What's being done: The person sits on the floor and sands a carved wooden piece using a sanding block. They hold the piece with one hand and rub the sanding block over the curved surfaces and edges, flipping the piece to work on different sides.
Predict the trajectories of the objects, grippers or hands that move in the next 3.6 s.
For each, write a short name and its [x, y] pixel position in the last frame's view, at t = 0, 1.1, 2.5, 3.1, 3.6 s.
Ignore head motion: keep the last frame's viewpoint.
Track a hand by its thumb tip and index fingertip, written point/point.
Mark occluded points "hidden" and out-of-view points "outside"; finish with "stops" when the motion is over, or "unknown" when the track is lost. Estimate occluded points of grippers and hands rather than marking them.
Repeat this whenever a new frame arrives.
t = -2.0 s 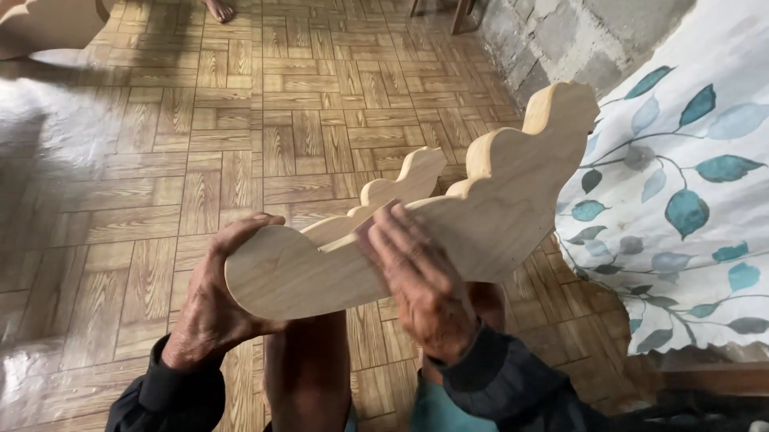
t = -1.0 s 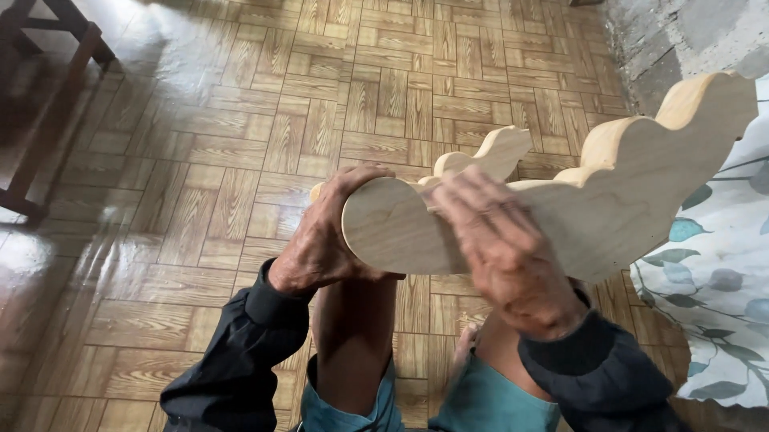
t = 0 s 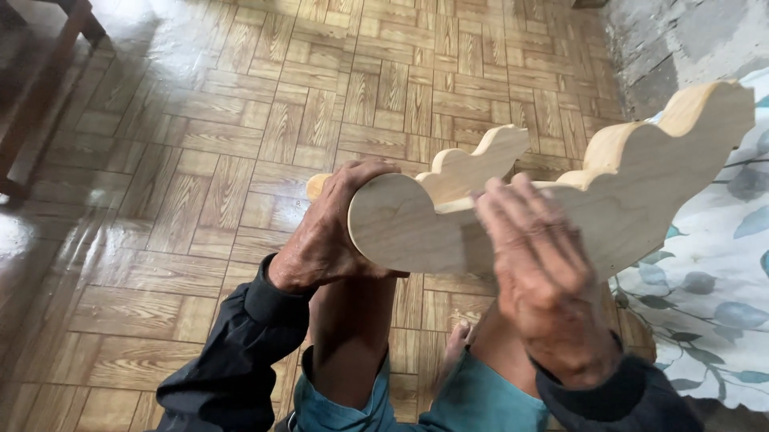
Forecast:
reddish-brown sanding block: [497, 202] [453, 215] [457, 210] [449, 190] [442, 188]
left hand: [407, 272]/[391, 171] [411, 272]/[391, 175] [416, 273]/[394, 176] [412, 277]/[387, 167] [415, 287]/[357, 147]
right hand: [507, 240]/[487, 198] [470, 250]/[440, 213] [465, 241]/[439, 203] [461, 207]/[443, 166] [451, 185]/[447, 152]

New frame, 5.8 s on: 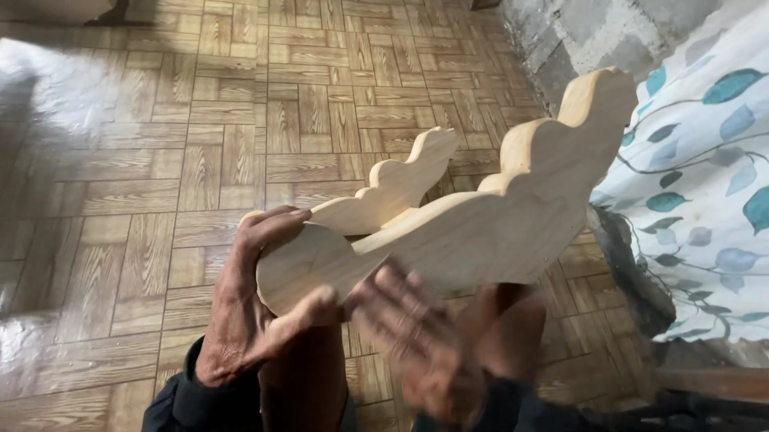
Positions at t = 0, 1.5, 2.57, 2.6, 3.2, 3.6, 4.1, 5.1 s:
carved wooden piece with scalloped edges: [454, 238] [465, 232] [463, 234] [464, 234] [447, 216] [447, 191] stops
reddish-brown sanding block: [373, 286] [531, 188] [552, 232] [524, 250] [528, 240] [564, 204] [530, 215] [534, 215]
left hand: [328, 305]/[300, 220] [330, 272]/[297, 210] [339, 273]/[317, 242] [352, 287]/[323, 244] [321, 281]/[300, 189] [346, 279]/[306, 190] [353, 268]/[317, 200] [349, 271]/[311, 193]
right hand: [401, 339]/[376, 299] [544, 223]/[521, 194] [560, 273]/[544, 241] [545, 282]/[530, 252] [538, 274]/[532, 244] [569, 244]/[572, 211] [537, 241]/[530, 216] [549, 246]/[535, 218]

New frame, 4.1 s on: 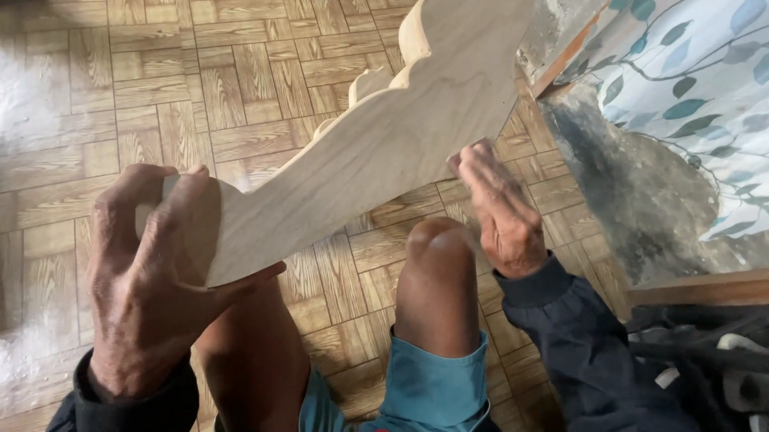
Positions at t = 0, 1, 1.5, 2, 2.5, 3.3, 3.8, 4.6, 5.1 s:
carved wooden piece with scalloped edges: [370, 146] [366, 149] [362, 145] [357, 151] [351, 148] [365, 172] [353, 195] [365, 217] [379, 194]
reddish-brown sanding block: [469, 158] [473, 158] [467, 160] [477, 122] [357, 170] [278, 204] [312, 203] [221, 303] [175, 244]
left hand: [274, 248]/[197, 180] [272, 251]/[191, 173] [260, 251]/[181, 165] [248, 247]/[179, 160] [277, 240]/[175, 163] [277, 250]/[202, 166] [279, 296]/[135, 200] [279, 266]/[212, 194] [309, 277]/[222, 180]
right hand: [480, 186]/[469, 160] [492, 191]/[474, 162] [497, 195]/[467, 169] [484, 156]/[465, 126] [388, 231]/[358, 178] [311, 263]/[284, 205] [338, 252]/[318, 207] [254, 355]/[218, 324] [210, 310]/[172, 276]

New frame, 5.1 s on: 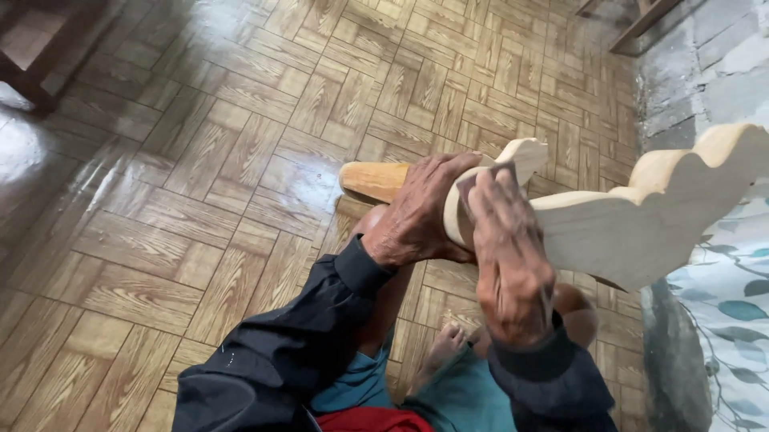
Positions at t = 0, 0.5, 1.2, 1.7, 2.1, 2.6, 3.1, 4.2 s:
carved wooden piece with scalloped edges: [594, 234] [594, 252] [593, 262] [592, 257] [587, 252] [596, 245] [607, 254] [615, 247]
reddish-brown sanding block: [487, 185] [527, 202] [493, 212] [512, 199] hidden hidden hidden [738, 299]
left hand: [477, 260]/[480, 161] [470, 245]/[492, 170] [473, 240]/[479, 182] [479, 250]/[483, 182] [484, 245]/[484, 183] [482, 232]/[486, 182] [484, 249]/[492, 186] [490, 225]/[503, 173]
right hand: [473, 237]/[464, 202] [506, 257]/[500, 215] [498, 296]/[474, 232] [522, 283]/[495, 225] [482, 241]/[461, 217] [471, 279]/[447, 249] [489, 275]/[454, 248] [750, 311]/[767, 299]

